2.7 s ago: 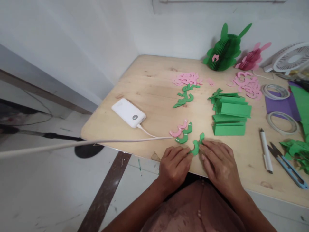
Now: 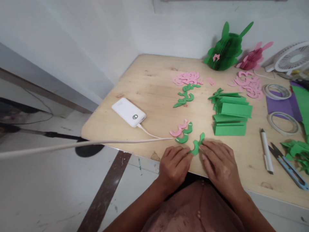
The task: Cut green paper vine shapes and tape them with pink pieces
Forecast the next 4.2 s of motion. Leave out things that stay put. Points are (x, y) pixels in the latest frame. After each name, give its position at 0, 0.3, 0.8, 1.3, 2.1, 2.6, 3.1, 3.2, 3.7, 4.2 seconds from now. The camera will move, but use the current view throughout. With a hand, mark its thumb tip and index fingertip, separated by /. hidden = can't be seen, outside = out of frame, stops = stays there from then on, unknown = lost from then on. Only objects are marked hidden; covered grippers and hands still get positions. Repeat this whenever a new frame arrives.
left hand: (188, 160)/(194, 157) (189, 160)/(194, 157) (191, 159)/(195, 155) (192, 157)/(196, 154) (194, 155)/(197, 152) (189, 153)/(195, 151) (186, 151)/(192, 147) (188, 152)/(193, 149) (192, 158)/(197, 154) (192, 156)/(197, 153)
right hand: (204, 156)/(199, 148) (206, 155)/(200, 147) (205, 155)/(200, 147) (205, 155)/(200, 148) (206, 155)/(201, 146) (205, 156)/(199, 145) (207, 156)/(200, 141) (206, 156)/(200, 141) (209, 157)/(203, 142) (209, 156)/(204, 142)

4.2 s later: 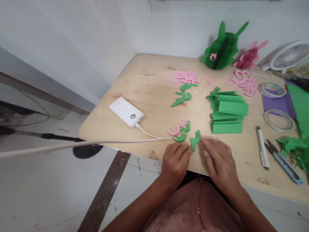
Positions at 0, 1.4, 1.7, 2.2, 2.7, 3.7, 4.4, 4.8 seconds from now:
green wavy paper vine cutout: (195, 141) (197, 150) (193, 144) (194, 143) (192, 141) stops
left hand: (189, 154)/(195, 151) (184, 150)/(188, 148) (183, 152)/(190, 149) (185, 153)/(191, 149) (184, 157)/(189, 152) stops
right hand: (207, 154)/(201, 140) (210, 152)/(209, 138) (209, 151)/(209, 138) (207, 153)/(204, 141) (206, 154)/(200, 143) (199, 156)/(192, 144) stops

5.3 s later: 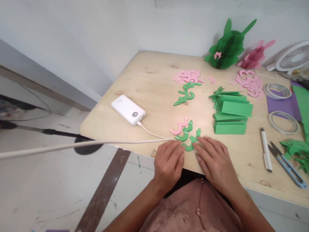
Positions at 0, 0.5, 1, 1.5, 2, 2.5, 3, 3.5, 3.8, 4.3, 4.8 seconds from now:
left hand: (180, 154)/(186, 149) (172, 139)/(176, 132) (175, 135)/(177, 132) (175, 133)/(176, 133) (171, 130)/(174, 130) (173, 129)/(175, 130) (173, 134)/(176, 135) (173, 138)/(177, 133) (173, 141)/(182, 134) (176, 144)/(184, 139) (178, 143)/(185, 138)

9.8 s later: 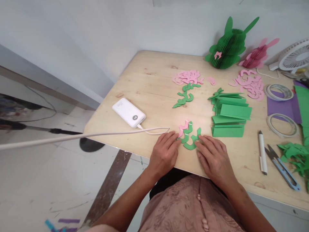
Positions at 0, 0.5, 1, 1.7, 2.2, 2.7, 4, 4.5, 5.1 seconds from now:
left hand: (175, 147)/(183, 142) (176, 148)/(183, 143) (175, 148)/(183, 144) (183, 161)/(190, 156) stops

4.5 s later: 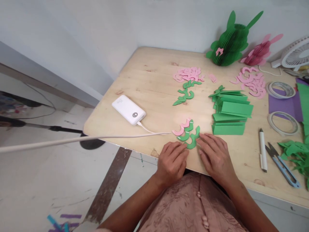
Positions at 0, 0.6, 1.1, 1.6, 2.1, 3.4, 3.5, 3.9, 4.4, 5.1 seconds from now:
folded green paper strip: (228, 130) (228, 130) (228, 130) (228, 130) (228, 130) (228, 130) (228, 130) (226, 130) (226, 131) (236, 138)
left hand: (184, 158)/(191, 154) (184, 157)/(191, 154) (183, 158)/(190, 153) (183, 157)/(190, 154) (183, 157)/(189, 154) (182, 158)/(190, 154) (182, 158)/(190, 154) (182, 158)/(190, 155) (187, 162)/(197, 160) (239, 142)/(235, 126)
right hand: (201, 151)/(195, 142) (201, 151)/(195, 141) (246, 155)/(243, 143) (308, 161)/(308, 157) (292, 155)/(295, 151) (264, 143)/(261, 139) (251, 140)/(248, 134) (234, 134)/(232, 128) (234, 135)/(233, 136) (234, 140)/(231, 141)

